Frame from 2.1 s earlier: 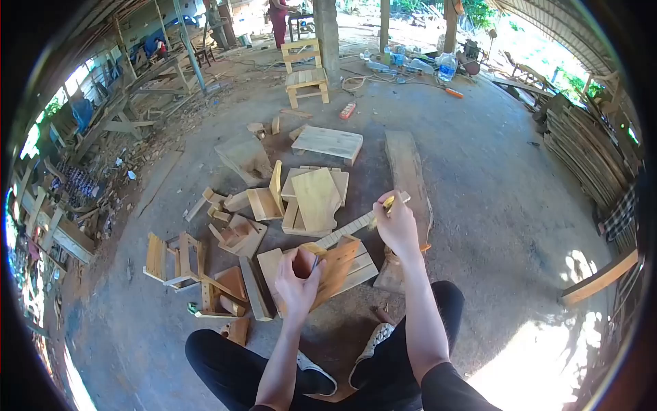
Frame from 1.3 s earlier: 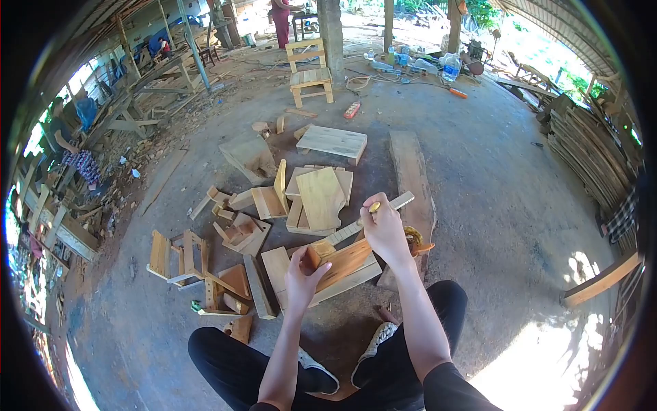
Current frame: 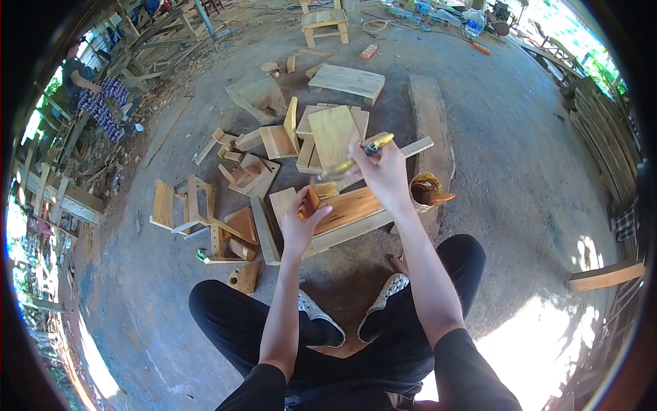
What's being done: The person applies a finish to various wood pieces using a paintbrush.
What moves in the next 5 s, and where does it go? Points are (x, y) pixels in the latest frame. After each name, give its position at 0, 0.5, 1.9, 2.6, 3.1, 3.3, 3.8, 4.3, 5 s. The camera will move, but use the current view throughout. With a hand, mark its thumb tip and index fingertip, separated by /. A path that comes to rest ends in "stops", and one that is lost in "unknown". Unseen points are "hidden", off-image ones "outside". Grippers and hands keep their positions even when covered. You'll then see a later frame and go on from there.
small wooden footstool: (342, 207) (344, 206) (345, 206) (344, 207) (344, 207) (345, 207) (342, 208) (338, 210) (327, 219)
yellow-handled paintbrush: (355, 158) (356, 167) (368, 156) (358, 165) (353, 163) (357, 160) (355, 169) (386, 161) (389, 156)
right hand: (354, 148)/(363, 150) (358, 150)/(366, 151) (364, 149)/(373, 148) (351, 156)/(362, 155) (350, 153)/(362, 152) (354, 155)/(367, 149) (350, 159)/(359, 153) (384, 156)/(393, 147) (389, 142)/(398, 147)

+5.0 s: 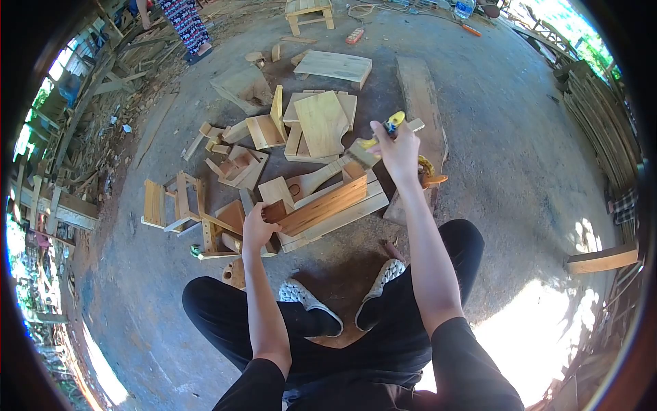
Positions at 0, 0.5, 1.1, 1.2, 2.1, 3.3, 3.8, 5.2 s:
small wooden footstool: (316, 208) (324, 201) (320, 202) (321, 202) (341, 187) (350, 183) (328, 194) (308, 191)
yellow-handled paintbrush: (376, 140) (385, 141) (392, 139) (402, 129) (420, 157) (413, 166) (410, 165) (417, 155)
left hand: (279, 227)/(270, 206) (282, 216)/(275, 190) (292, 210)/(275, 192) (290, 205)/(274, 192) (326, 194)/(311, 164) (335, 198)/(325, 161) (303, 201)/(281, 178) (277, 196)/(256, 206)
right hand: (374, 124)/(385, 129) (376, 132)/(387, 136) (389, 125)/(401, 127) (399, 112)/(410, 117) (415, 143)/(420, 142) (414, 165)/(410, 161) (412, 165)/(407, 162) (416, 139)/(421, 140)

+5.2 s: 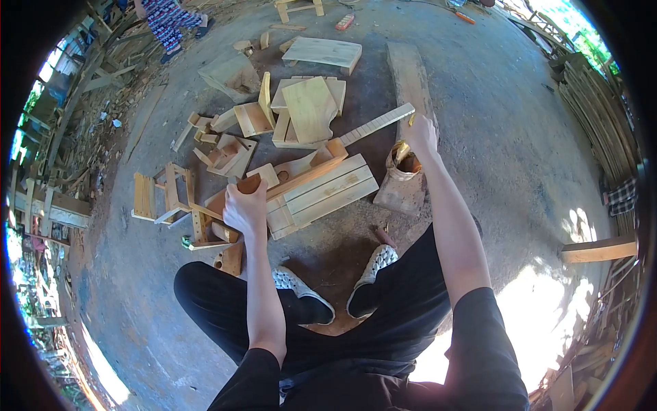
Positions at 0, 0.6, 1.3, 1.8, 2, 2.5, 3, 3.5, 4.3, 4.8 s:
small wooden footstool: (295, 177) (302, 178) (309, 174) (312, 172) (311, 170) (308, 166) (308, 168) (308, 169) (303, 167) (303, 173)
yellow-handled paintbrush: (407, 139) (408, 136) (412, 142) (416, 125) (393, 110) (340, 120) (341, 144) (323, 144) (330, 105) (322, 147)
left hand: (263, 182)/(242, 193) (276, 179)/(251, 173) (298, 180)/(276, 158) (303, 184)/(288, 157) (300, 182)/(289, 154) (293, 182)/(283, 157) (286, 182)/(274, 158) (288, 180)/(272, 157) (285, 184)/(271, 160) (282, 183)/(266, 160)
right hand: (405, 122)/(411, 124) (408, 116)/(415, 116) (409, 119)/(413, 120) (413, 110)/(421, 112) (397, 91)/(402, 99) (360, 110)/(358, 116) (355, 127)/(353, 135) (343, 128)/(342, 135) (342, 91)/(341, 101) (335, 126)/(340, 134)

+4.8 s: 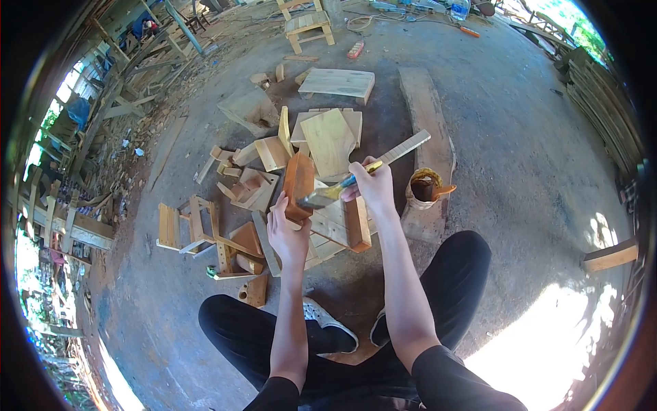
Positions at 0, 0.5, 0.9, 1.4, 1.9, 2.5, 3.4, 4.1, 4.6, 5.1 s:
small wooden footstool: (324, 211) (325, 206) (324, 207) (316, 215) (309, 225) (313, 233) (320, 233) (326, 222) stops
yellow-handled paintbrush: (341, 186) (344, 159) (341, 168) (374, 168) (386, 172) (433, 175) (422, 178) (425, 178) (349, 171) (366, 193)
left hand: (304, 220)/(288, 199) (305, 222)/(291, 201) (307, 218)/(288, 199) (296, 222)/(269, 209) (281, 238)/(260, 232) (292, 256)/(270, 254) (305, 257)/(284, 262) (317, 252)/(296, 255) (310, 248)/(293, 254) (310, 248)/(293, 254)
right hand: (352, 164)/(357, 172) (359, 137)/(360, 146) (351, 149)/(351, 159) (385, 153)/(385, 160) (396, 156)/(396, 162) (446, 166)/(443, 171) (423, 168)/(424, 170) (429, 164)/(434, 168) (347, 165)/(349, 163) (362, 185)/(365, 184)

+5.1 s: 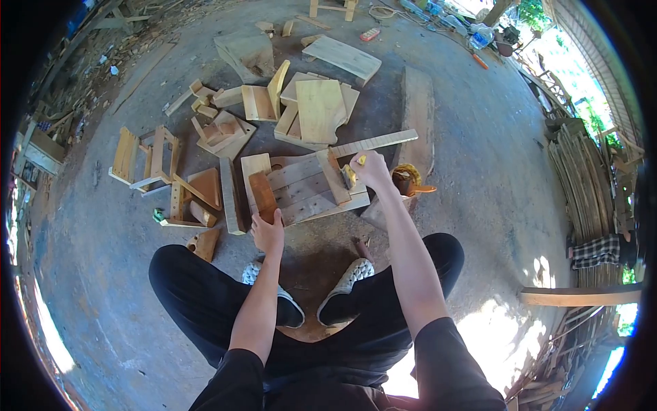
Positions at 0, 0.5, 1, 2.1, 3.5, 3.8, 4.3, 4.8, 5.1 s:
yellow-handled paintbrush: (354, 170) (343, 147) (356, 186) (347, 175) (341, 151) (337, 153) (349, 172) (353, 172) (361, 178)
right hand: (353, 161)/(355, 160) (340, 141)/(341, 141) (351, 179)/(354, 180) (347, 170)/(347, 171) (339, 138)/(341, 140) (338, 144)/(338, 146) (350, 161)/(351, 163) (353, 168)/(353, 168) (359, 170)/(360, 170)

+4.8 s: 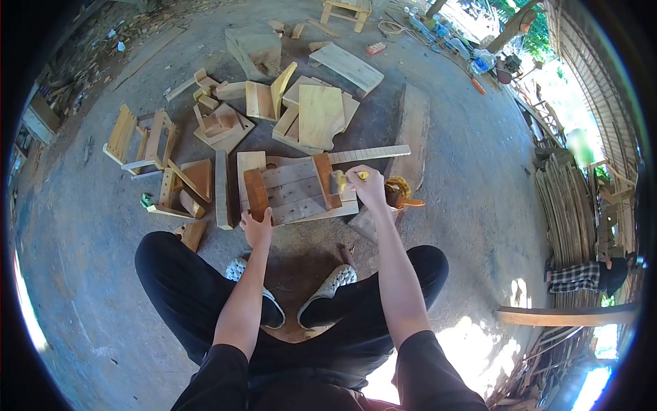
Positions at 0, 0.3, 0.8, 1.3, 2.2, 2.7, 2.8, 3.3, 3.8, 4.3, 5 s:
small wooden footstool: (292, 189) (292, 189) (297, 181) (303, 168) (312, 169) stops
yellow-handled paintbrush: (349, 179) (355, 185) (389, 172) (404, 193) (403, 187) (349, 161) (337, 159) (324, 188) (326, 191) (333, 186) (339, 176)
left hand: (270, 209)/(247, 210) (270, 208)/(246, 211) (260, 183)/(241, 191) (295, 168)/(267, 155) (311, 170)/(287, 150) (312, 170)/(293, 150) (310, 171)/(290, 150) (307, 163)/(295, 145) stops
right hand: (349, 175)/(349, 175) (355, 178)/(355, 178) (393, 164)/(393, 163) (408, 188)/(410, 189) (409, 184)/(409, 185) (357, 151)/(354, 155) (341, 149)/(339, 153) (323, 176)/(323, 182) (332, 177)/(330, 181) (333, 179)/(332, 182) (342, 170)/(341, 172)

